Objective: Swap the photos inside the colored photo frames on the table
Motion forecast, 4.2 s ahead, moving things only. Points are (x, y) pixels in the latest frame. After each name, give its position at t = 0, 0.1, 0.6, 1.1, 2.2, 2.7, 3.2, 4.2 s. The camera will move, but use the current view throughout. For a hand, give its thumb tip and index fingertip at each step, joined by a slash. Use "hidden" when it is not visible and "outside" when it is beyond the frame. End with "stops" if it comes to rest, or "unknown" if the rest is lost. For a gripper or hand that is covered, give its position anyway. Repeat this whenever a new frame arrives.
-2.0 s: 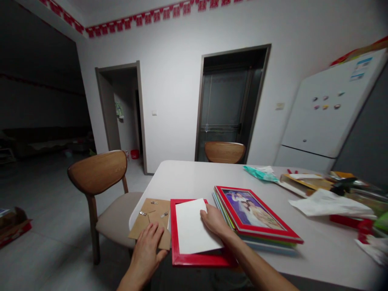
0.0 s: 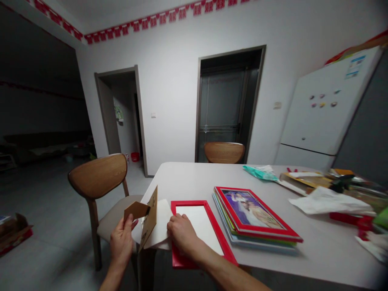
red photo frame: (198, 230) (198, 230) (198, 230) (198, 230) (198, 230) (191, 228) stops
brown backing board with stand: (149, 217) (149, 219) (149, 219) (157, 223) (197, 234) (191, 227) stops
white paper sheet: (159, 223) (160, 223) (166, 219) (193, 229) (186, 209) hidden hidden hidden
left hand: (133, 215)/(134, 212) (132, 215)/(134, 212) (134, 215)/(135, 211) (147, 221)/(147, 212) (194, 245)/(191, 222) (191, 270)/(191, 247) (182, 264)/(185, 250) (185, 260)/(183, 237)
right hand: (170, 230)/(170, 233) (170, 228)/(170, 228) (184, 215)/(178, 213) (218, 235)/(211, 235) (206, 225)/(201, 223) (203, 221)/(200, 220) (214, 259)/(199, 231) (200, 222)/(196, 225)

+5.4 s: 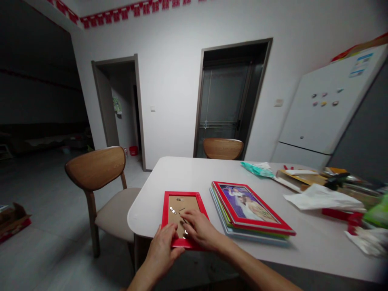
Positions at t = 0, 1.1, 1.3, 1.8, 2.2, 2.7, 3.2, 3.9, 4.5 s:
red photo frame: (186, 218) (190, 223) (192, 226) (191, 223) (197, 215) (228, 191) (259, 201) (196, 180) (192, 178)
photo of couple in red dress and dark suit: hidden hidden hidden hidden hidden (223, 188) (256, 200) (195, 180) (190, 178)
brown backing board with stand: (186, 217) (188, 224) (190, 227) (191, 222) (194, 213) hidden hidden hidden hidden
stack of colored photo frames: (248, 208) (248, 208) (248, 208) (248, 208) (248, 208) (248, 208) (248, 208) (196, 192) (194, 186)
left hand: (181, 249)/(181, 227) (183, 261)/(183, 243) (183, 264)/(183, 241) (183, 259)/(192, 237) (187, 240)/(193, 221) (218, 207)/(196, 190) (244, 216)/(232, 202) (180, 206)/(177, 188) (180, 184)/(169, 170)
right hand: (184, 225)/(179, 221) (182, 200)/(184, 202) (184, 199)/(187, 198) (204, 198)/(201, 197) (220, 205)/(217, 199) (233, 204)/(226, 193) unknown

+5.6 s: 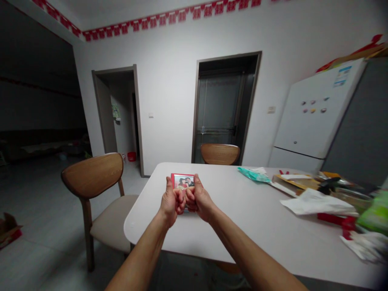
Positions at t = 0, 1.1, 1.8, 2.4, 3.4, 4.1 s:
red photo frame: (184, 183) (213, 236) (200, 243) stops
brown backing board with stand: hidden (214, 234) (199, 241) stops
left hand: (168, 177)/(181, 198) (219, 277)/(223, 247) (221, 289)/(224, 275) (178, 246)/(176, 224) (178, 240)/(175, 222) (177, 240)/(176, 221)
right hand: (195, 175)/(194, 197) (228, 208)/(214, 206) (215, 229)/(209, 221) (212, 231)/(206, 230) (185, 229)/(183, 221) (198, 255)/(190, 247)

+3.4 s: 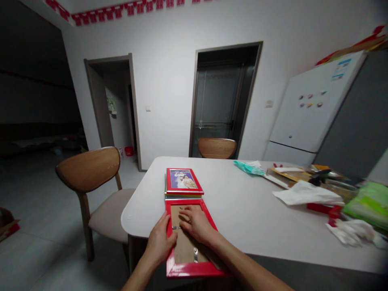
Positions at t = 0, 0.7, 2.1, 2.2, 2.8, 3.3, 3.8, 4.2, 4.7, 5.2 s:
red photo frame: (192, 233) (194, 232) (196, 235) (196, 235) (210, 228) (213, 229) (221, 233) (221, 236) (226, 240) (226, 240)
photo of couple in red dress and dark suit: hidden hidden hidden hidden hidden (191, 205) (184, 231) (187, 232) (187, 230) (169, 192)
brown backing board with stand: (190, 232) (191, 231) (153, 222) (148, 224) stops
white paper sheet: hidden hidden (194, 232) (194, 232) (206, 223) (192, 212) (181, 263) (183, 264) (179, 237) (176, 211)
left hand: (174, 230)/(172, 213) (173, 230)/(172, 213) (143, 213)/(139, 205) (139, 214)/(135, 208) (174, 225)/(169, 207) (198, 228)/(197, 205) (168, 242)/(166, 224) (169, 254)/(174, 231) (179, 249)/(192, 232) (160, 206)/(164, 201)
right hand: (180, 220)/(179, 212) (193, 243)/(185, 236) (196, 214)/(194, 205) (203, 215)/(202, 206) (222, 208)/(223, 196) (219, 208)/(218, 194) (234, 220)/(229, 211) (230, 219)/(225, 211) (204, 225)/(198, 219) (202, 222)/(197, 225)

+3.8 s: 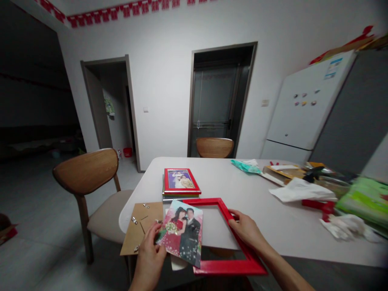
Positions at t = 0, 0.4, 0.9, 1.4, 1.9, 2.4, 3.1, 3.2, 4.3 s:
red photo frame: (217, 233) (216, 235) (217, 238) (217, 238) (217, 238) (216, 233) (212, 234) (212, 233) (189, 228)
photo of couple in red dress and dark suit: (181, 232) (184, 233) (184, 230) (166, 193) (200, 225) (223, 230) (210, 231) (210, 231) hidden
white paper sheet: (178, 264) (180, 265) (176, 238) (173, 212) (197, 217) (223, 232) (210, 231) (210, 231) (188, 226)
left hand: (165, 243)/(163, 225) (166, 255)/(171, 232) (176, 250)/(189, 233) (156, 207)/(160, 202) (190, 230)/(184, 214) (203, 259)/(194, 226) (205, 286)/(203, 249) (207, 284)/(204, 252) (167, 269)/(173, 237)
right hand: (231, 220)/(225, 211) (226, 219)/(221, 211) (201, 225)/(195, 220) (198, 222)/(194, 225) (214, 210)/(209, 204) (230, 216)/(218, 204) (214, 213)/(217, 213) (214, 215)/(217, 211) (197, 220)/(195, 209)

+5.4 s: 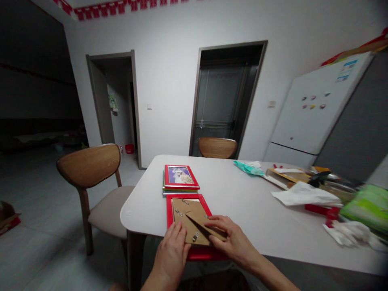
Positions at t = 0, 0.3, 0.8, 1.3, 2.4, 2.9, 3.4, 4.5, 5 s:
red photo frame: (191, 225) (191, 225) (193, 223) (193, 223) (193, 223) (190, 224) (190, 223) (194, 223) (221, 207)
left hand: (185, 244)/(186, 230) (186, 246)/(187, 233) (189, 265)/(186, 237) (191, 261)/(185, 239) (189, 262)/(185, 249) (187, 262)/(183, 249) (186, 263)/(183, 243) (197, 255)/(205, 242) (220, 215)/(202, 194)
right hand: (211, 237)/(203, 227) (209, 237)/(201, 228) (208, 221)/(203, 217) (207, 219)/(204, 224) (191, 230)/(184, 225) (181, 218)/(175, 218) (182, 202)/(182, 204) (220, 205)/(215, 205) (233, 213)/(231, 205)

